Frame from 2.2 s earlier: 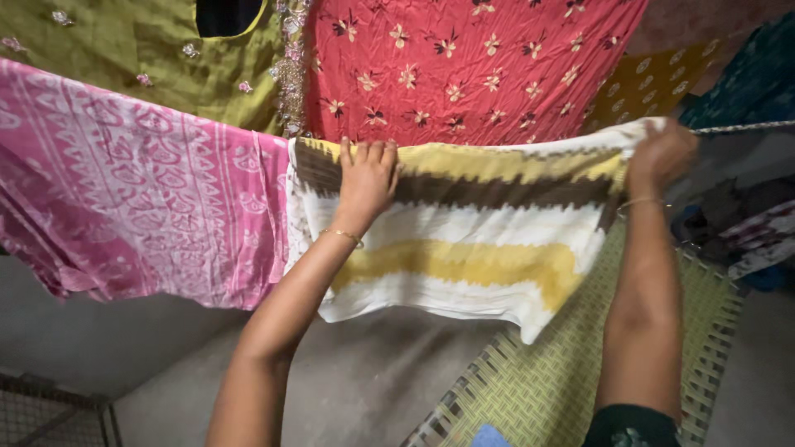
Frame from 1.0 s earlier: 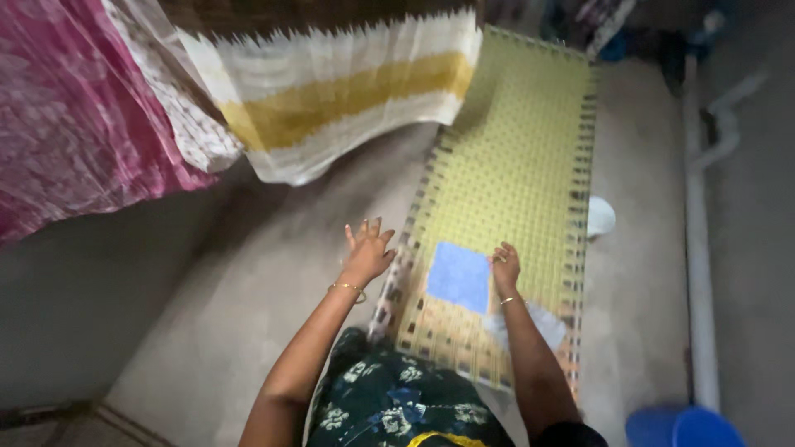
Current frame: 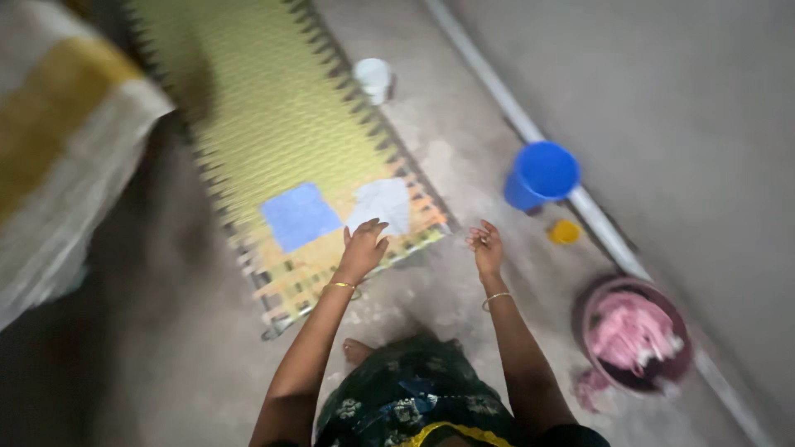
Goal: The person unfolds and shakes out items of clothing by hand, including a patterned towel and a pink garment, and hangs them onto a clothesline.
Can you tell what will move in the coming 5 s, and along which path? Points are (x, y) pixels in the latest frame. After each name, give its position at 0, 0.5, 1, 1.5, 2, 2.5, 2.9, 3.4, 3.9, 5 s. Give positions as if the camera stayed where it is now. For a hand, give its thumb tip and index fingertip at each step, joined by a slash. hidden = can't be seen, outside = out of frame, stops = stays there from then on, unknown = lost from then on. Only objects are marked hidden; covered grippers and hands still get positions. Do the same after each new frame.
pink and white floral garment: (634, 330) (634, 330) (634, 330) (634, 330) (634, 330) (640, 325) (631, 323) (648, 320) (769, 339) outside
left hand: (387, 242)/(387, 226) (556, 272)/(561, 259) (669, 327)/(675, 319) (732, 316)/(736, 310) (724, 313)/(726, 307) (699, 311)/(700, 307) (665, 297)/(669, 293) (701, 305)/(701, 301) outside outside
right hand: (473, 232)/(481, 217) (636, 314)/(649, 304) (732, 418)/(744, 416) (770, 388)/(779, 386) (711, 352)/(718, 349) (669, 322)/(679, 315) (647, 316)/(643, 312) (716, 333)/(712, 330) outside outside

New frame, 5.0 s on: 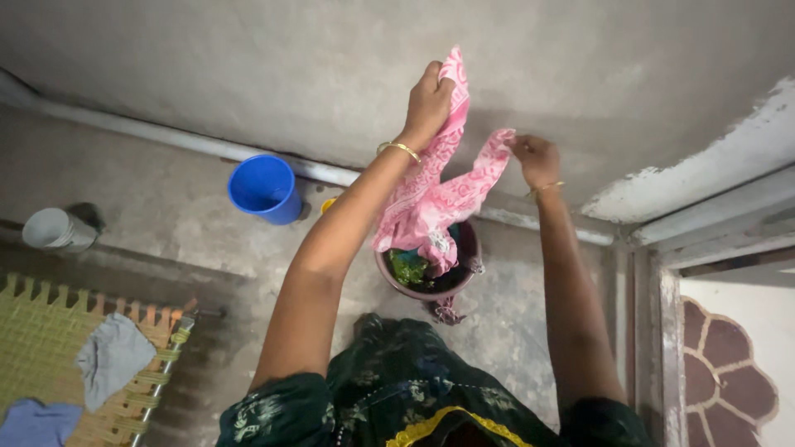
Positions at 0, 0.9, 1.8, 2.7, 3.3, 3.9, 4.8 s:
pink and white floral garment: (435, 192) (389, 197) (137, 252) (8, 233) outside outside outside
left hand: (446, 76)/(445, 67) (384, 196)/(386, 182) outside/(29, 240) outside outside outside outside
right hand: (514, 144)/(513, 140) (391, 104)/(354, 115) (53, 204)/(54, 218) outside outside outside outside

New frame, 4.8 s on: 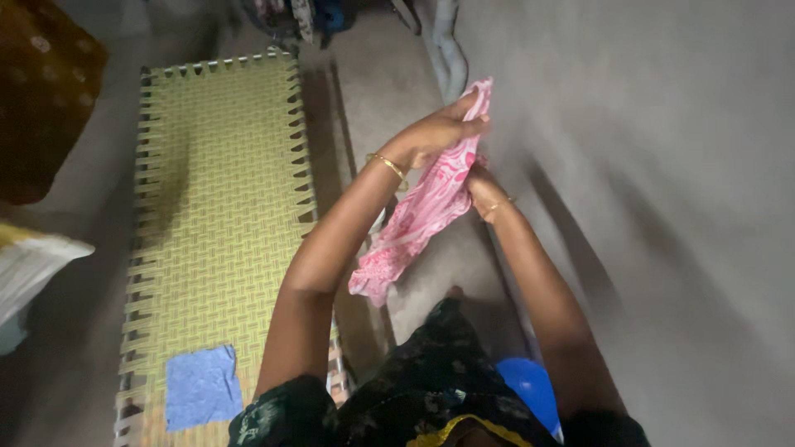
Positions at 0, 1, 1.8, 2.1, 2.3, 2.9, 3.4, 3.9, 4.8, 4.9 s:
pink and white floral garment: (429, 205) (392, 9) outside outside outside outside outside outside outside (175, 8)
left hand: (488, 118)/(484, 88) outside outside outside outside outside outside outside (31, 63)/(24, 71) (42, 54)/(11, 56)
right hand: (457, 158)/(453, 152) outside outside outside outside outside outside outside outside outside

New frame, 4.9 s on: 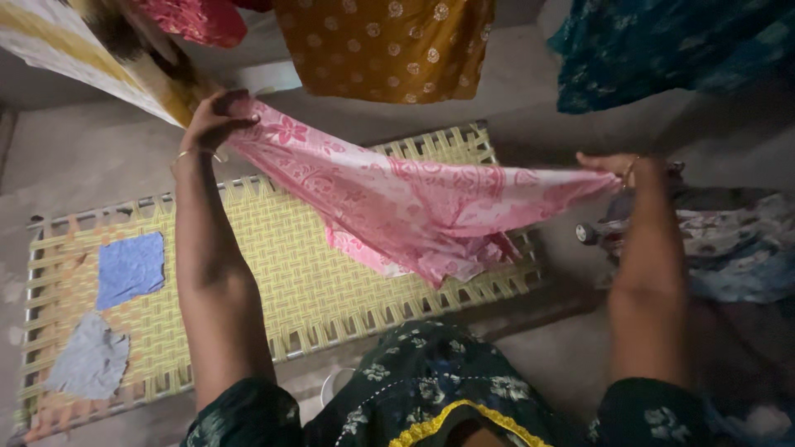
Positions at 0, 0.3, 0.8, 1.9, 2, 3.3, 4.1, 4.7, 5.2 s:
pink and white floral garment: (416, 209) (441, 192) (443, 104) (409, 96) (405, 103) (411, 200) (422, 210) (445, 208) (465, 197)
left hand: (254, 121)/(248, 95) (278, 143)/(274, 99) outside (246, 58)/(221, 28) (257, 99)/(242, 51) (239, 169)/(236, 164) (423, 165)/(414, 143) (451, 189)/(454, 167) (443, 195)/(456, 179)
right hand: (579, 153)/(592, 167) (623, 111)/(602, 112) outside (610, 27)/(653, 10) (583, 54)/(616, 36) (562, 152)/(572, 147) (439, 176)/(434, 162) (472, 150)/(465, 145) (521, 126)/(516, 124)

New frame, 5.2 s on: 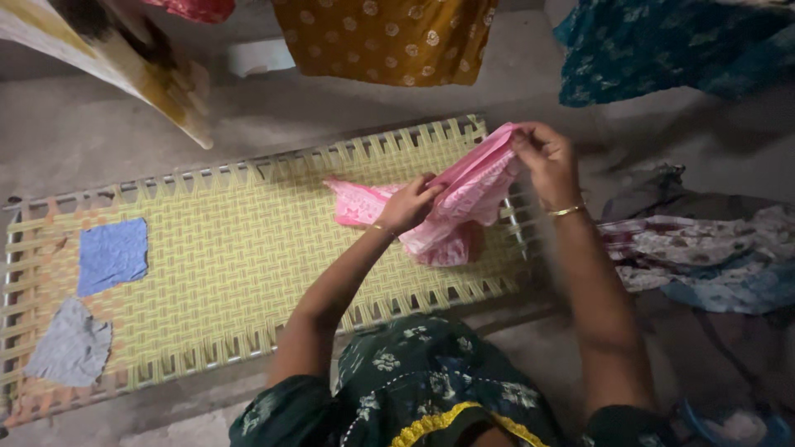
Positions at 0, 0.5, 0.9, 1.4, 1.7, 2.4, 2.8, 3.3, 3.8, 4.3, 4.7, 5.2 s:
pink and white floral garment: (453, 205) (485, 195) (501, 195) (477, 205) (442, 205) (471, 172) (461, 169) (483, 173) (513, 186) (531, 180) (542, 178) (521, 179)
left hand: (432, 199)/(446, 184) (434, 205)/(433, 192) (412, 210)/(414, 197) (418, 167)/(419, 166) (437, 156)/(439, 147) (409, 202)/(410, 184) (369, 165)/(363, 150) (453, 193)/(426, 171) (436, 198)/(430, 189) (469, 215)/(459, 194) (483, 205)/(475, 194) (399, 185)/(399, 176)
right hand: (515, 136)/(510, 132) (608, 114)/(612, 103) (663, 100)/(658, 102) (576, 115)/(572, 124) (450, 161)/(444, 150) (528, 91)/(524, 75) (531, 94)/(529, 79) (537, 103)/(538, 89) (610, 106)/(613, 84) (605, 105)/(613, 84) (617, 111)/(623, 88) (651, 90)/(660, 71)

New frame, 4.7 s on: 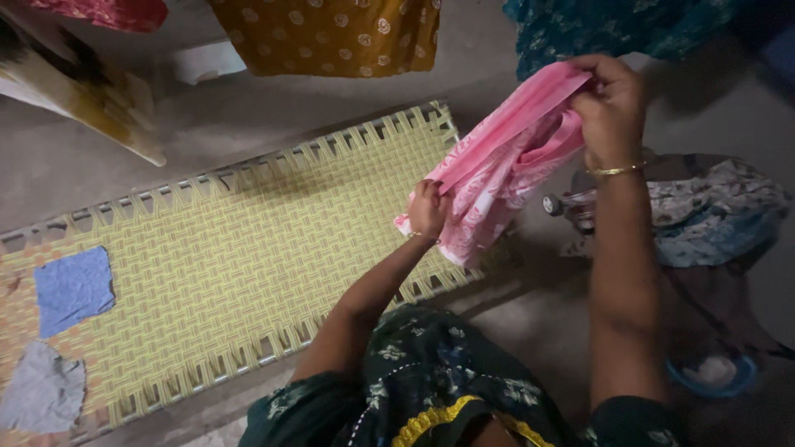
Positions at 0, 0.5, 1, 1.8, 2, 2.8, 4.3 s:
pink and white floral garment: (503, 161) (484, 164) (419, 195) (422, 247) (427, 247) (421, 197) (389, 188)
left hand: (450, 194)/(442, 184) (365, 183)/(364, 174) (367, 221)/(353, 186) (403, 190)/(416, 195) (414, 212)/(426, 212) (324, 197)/(310, 187) (316, 181)/(313, 181)
right hand: (565, 89)/(568, 65) (597, 63)/(603, 44) (452, 86)/(459, 67) (427, 215)/(417, 196) (444, 189)/(429, 188) (541, 114)/(550, 106) (483, 191)/(491, 192)

